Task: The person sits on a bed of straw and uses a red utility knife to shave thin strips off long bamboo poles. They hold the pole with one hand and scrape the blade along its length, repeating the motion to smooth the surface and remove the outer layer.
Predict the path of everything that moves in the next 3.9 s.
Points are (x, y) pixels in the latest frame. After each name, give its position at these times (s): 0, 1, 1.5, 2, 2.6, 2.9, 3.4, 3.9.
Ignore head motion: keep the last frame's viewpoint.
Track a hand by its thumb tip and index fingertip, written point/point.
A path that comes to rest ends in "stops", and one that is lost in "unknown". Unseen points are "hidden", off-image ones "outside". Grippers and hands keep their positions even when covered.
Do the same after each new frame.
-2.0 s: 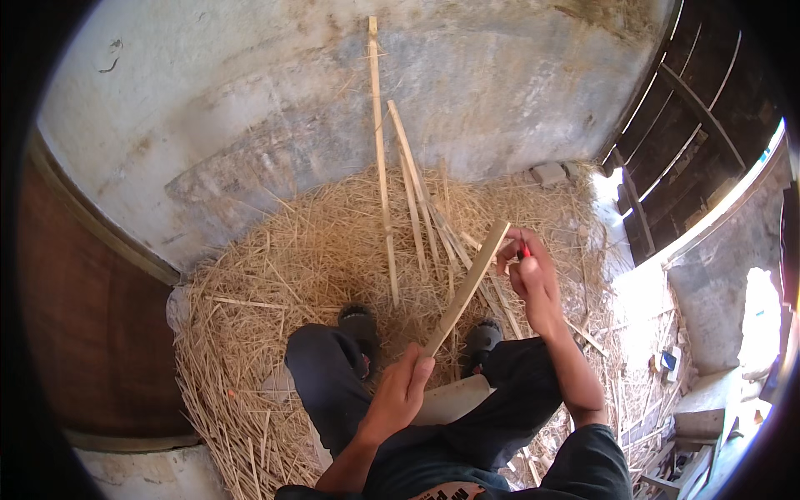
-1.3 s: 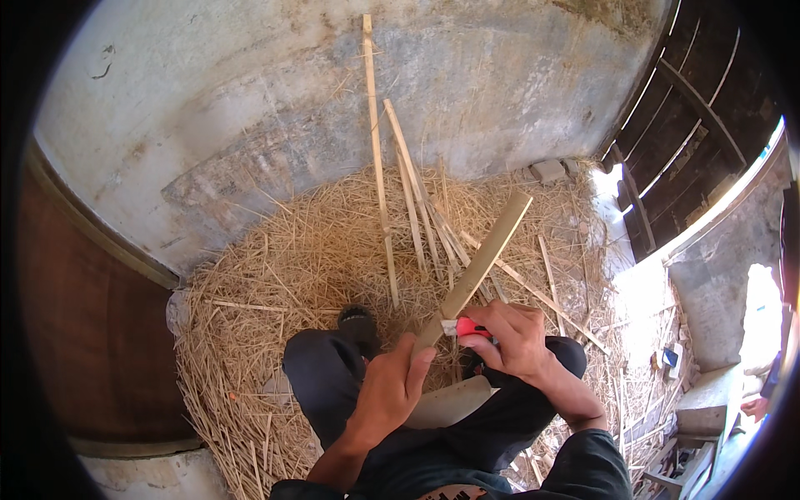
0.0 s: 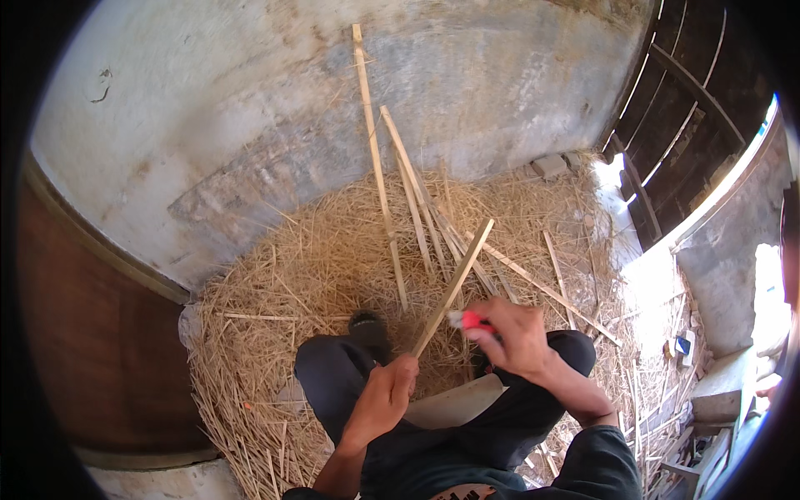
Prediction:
flat bamboo strip: (442, 307) (444, 306) (431, 311) (447, 304) (447, 303) (450, 316) (444, 335) (449, 310)
red utility knife: (474, 321) (467, 317) (517, 275) (458, 333) (458, 335) (494, 294) (555, 232) (464, 334)
left hand: (408, 360)/(409, 383) (421, 362)/(407, 370) (400, 362)/(403, 384) (425, 355)/(416, 365) (426, 355)/(411, 364) (428, 366)/(412, 373) (418, 384)/(409, 397) (413, 359)/(422, 390)
right hand: (463, 333)/(470, 313) (459, 328)/(470, 308) (510, 282)/(511, 270) (448, 346)/(458, 324) (450, 347)/(457, 325) (479, 304)/(488, 287) (543, 236)/(545, 230) (453, 344)/(460, 326)

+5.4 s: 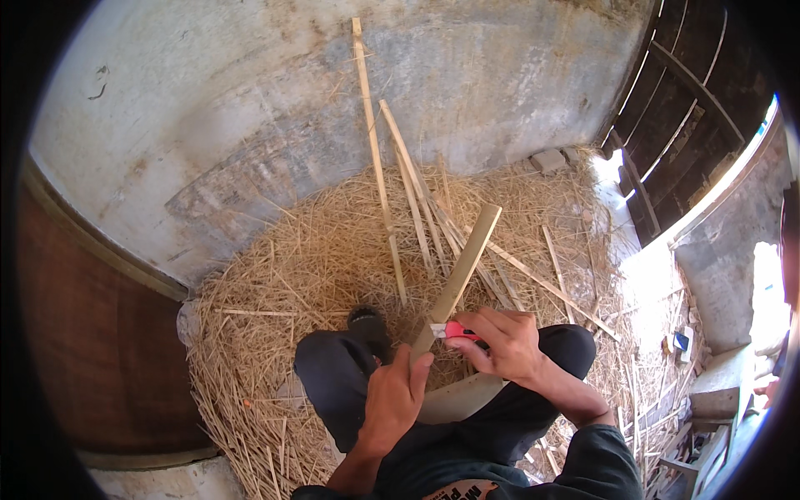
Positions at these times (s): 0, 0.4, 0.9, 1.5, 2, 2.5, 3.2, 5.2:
flat bamboo strip: (448, 300) (446, 312) (444, 316) (461, 323) (463, 307) (461, 303) (451, 308) (461, 305)
red utility knife: (459, 331) (476, 307) (518, 280) (528, 281) (470, 331) (471, 322) stops
left hand: (424, 355)/(414, 365) (421, 365)/(412, 377) (405, 358)/(414, 397) (429, 365)/(438, 381) (428, 363)/(433, 378) (428, 363)/(429, 379) (420, 362)/(418, 376) (428, 368)/(424, 374)
right hand: (449, 344)/(457, 323) (476, 306)/(484, 288) (500, 285)/(496, 265) (485, 284)/(491, 273) (458, 345)/(474, 322) (465, 330)/(480, 313) stops

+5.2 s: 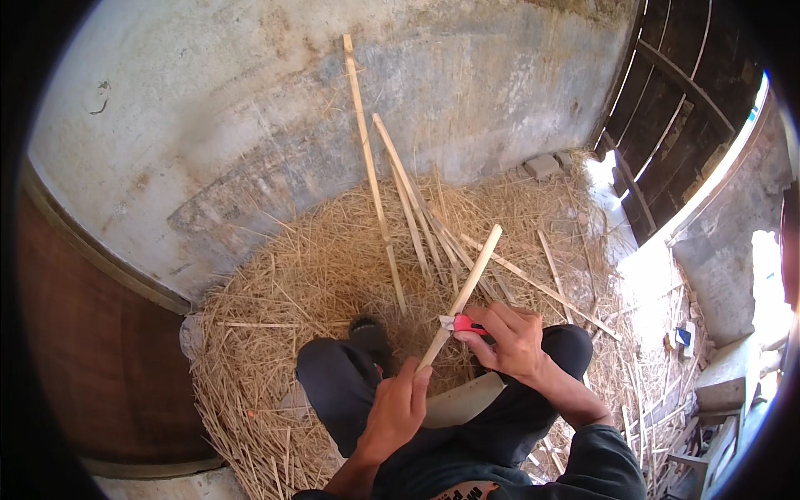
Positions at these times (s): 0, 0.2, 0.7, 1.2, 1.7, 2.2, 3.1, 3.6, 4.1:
flat bamboo strip: (456, 309) (457, 310) (433, 344) (452, 310) (448, 317) (442, 347) (442, 307) (431, 331) (440, 308)
red utility knife: (466, 324) (472, 320) (542, 251) (460, 333) (475, 309) (579, 208) (455, 325) (519, 263) (458, 337)
left hand: (425, 370)/(423, 377) (424, 375)/(420, 377) (408, 392)/(406, 399) (419, 364)/(415, 372) (415, 365)/(412, 375) (406, 388)/(403, 397) (416, 361)/(405, 365) (409, 379)/(399, 384) (416, 360)/(406, 357)
right hand: (459, 336)/(468, 314) (462, 333)/(471, 313) (533, 258)/(535, 250) (451, 344)/(461, 325) (465, 320)/(476, 302) (562, 225)/(564, 219) (446, 335)/(457, 318) (513, 266)/(514, 258) (447, 349)/(457, 329)

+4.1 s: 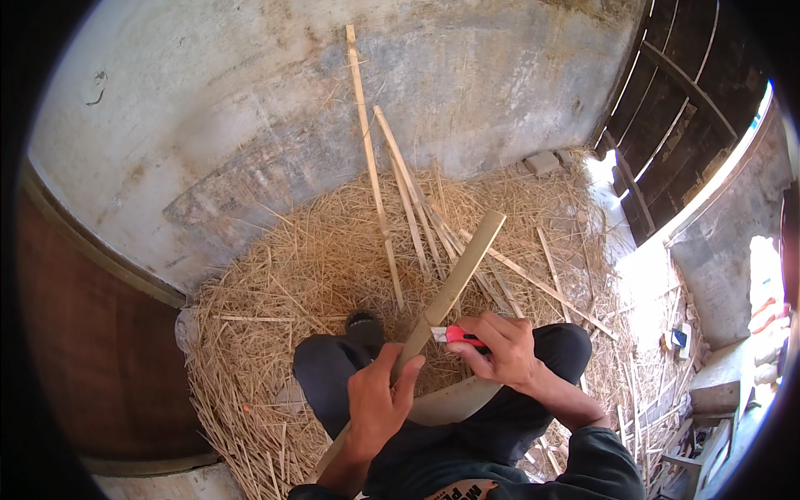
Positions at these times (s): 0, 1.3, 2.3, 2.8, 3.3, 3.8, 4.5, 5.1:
flat bamboo strip: (441, 305) (439, 349) (445, 322) (435, 329) (457, 331) (458, 318) (451, 305) (443, 310)
red utility knife: (460, 335) (566, 229) (483, 309) (542, 249) (518, 298) (512, 296) (471, 327) (464, 330)
left hand: (417, 358)/(406, 355) (411, 387)/(400, 388) (421, 371)/(412, 375) (398, 375)/(399, 395) (418, 356)/(423, 391) (429, 365)/(418, 373) (425, 359)/(415, 369) (418, 367)/(412, 379)
right hand: (448, 347)/(459, 327) (550, 238)/(551, 231) (476, 312)/(485, 297) (539, 249)/(542, 246) (481, 310)/(469, 289) (488, 310)/(493, 289) (463, 337)/(471, 317) (457, 338)/(469, 317)

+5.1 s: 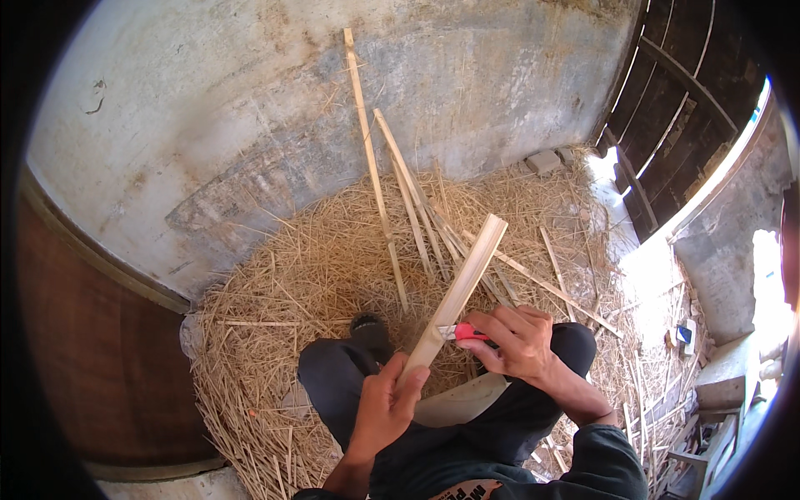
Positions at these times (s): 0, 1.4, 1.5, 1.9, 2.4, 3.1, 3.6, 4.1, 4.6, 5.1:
flat bamboo strip: (448, 312) (445, 313) (445, 314) (442, 323) (437, 330) (453, 304) (439, 330) (447, 301) (430, 295) (429, 289)
red utility knife: (469, 332) (465, 331) (467, 329) (493, 294) (538, 243) (470, 326) (562, 229) (476, 318) (491, 292) (491, 296)
left hand: (423, 369)/(417, 382) (423, 370)/(413, 376) (424, 371)/(412, 377) (420, 380)/(409, 388) (413, 380)/(406, 392) (430, 362)/(416, 372) (418, 382)/(411, 389) (419, 358)/(419, 366) (404, 347)/(411, 370) (397, 346)/(411, 370)
right hand: (462, 340)/(473, 319) (458, 340)/(466, 321) (459, 339)/(468, 320) (483, 299)/(492, 285) (530, 248)/(532, 241) (460, 338)/(469, 319) (553, 234)/(552, 228) (462, 330)/(471, 304) (481, 304)/(488, 271) (481, 309)/(483, 286)

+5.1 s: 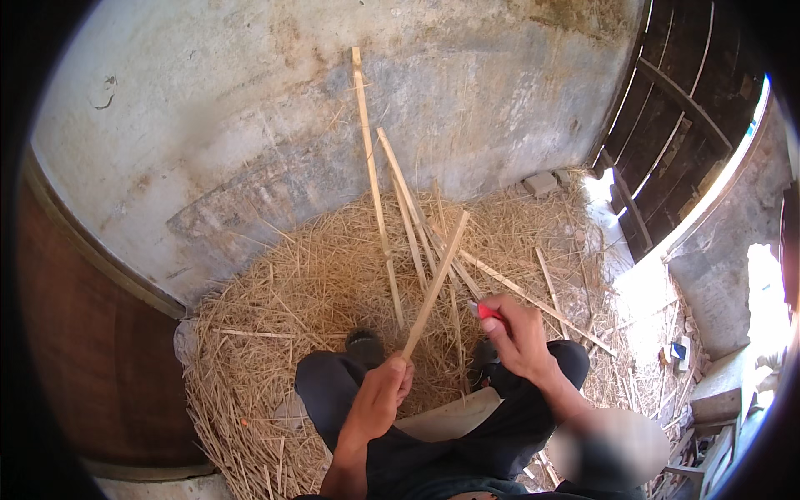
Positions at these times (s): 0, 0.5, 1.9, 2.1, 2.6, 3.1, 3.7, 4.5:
flat bamboo strip: (428, 305) (443, 309) (448, 313) (444, 312) (439, 317) (426, 332) (450, 328) (454, 313)
red utility knife: (488, 312) (453, 345) (458, 342) (455, 341) (459, 331) (539, 267) (522, 284) (467, 345)
left hand: (395, 358)/(408, 383) (408, 363)/(417, 382) (414, 367)/(421, 382) (414, 368)/(420, 380) (409, 379)/(416, 395) (400, 381)/(402, 399) (427, 373)/(414, 386) (423, 368)/(422, 380)
right hand: (478, 324)/(480, 303) (442, 357)/(449, 334) (448, 354)/(455, 333) (448, 354)/(454, 333) (452, 342)/(459, 322) (513, 265)/(512, 250) (486, 292)/(483, 289) (458, 358)/(467, 333)

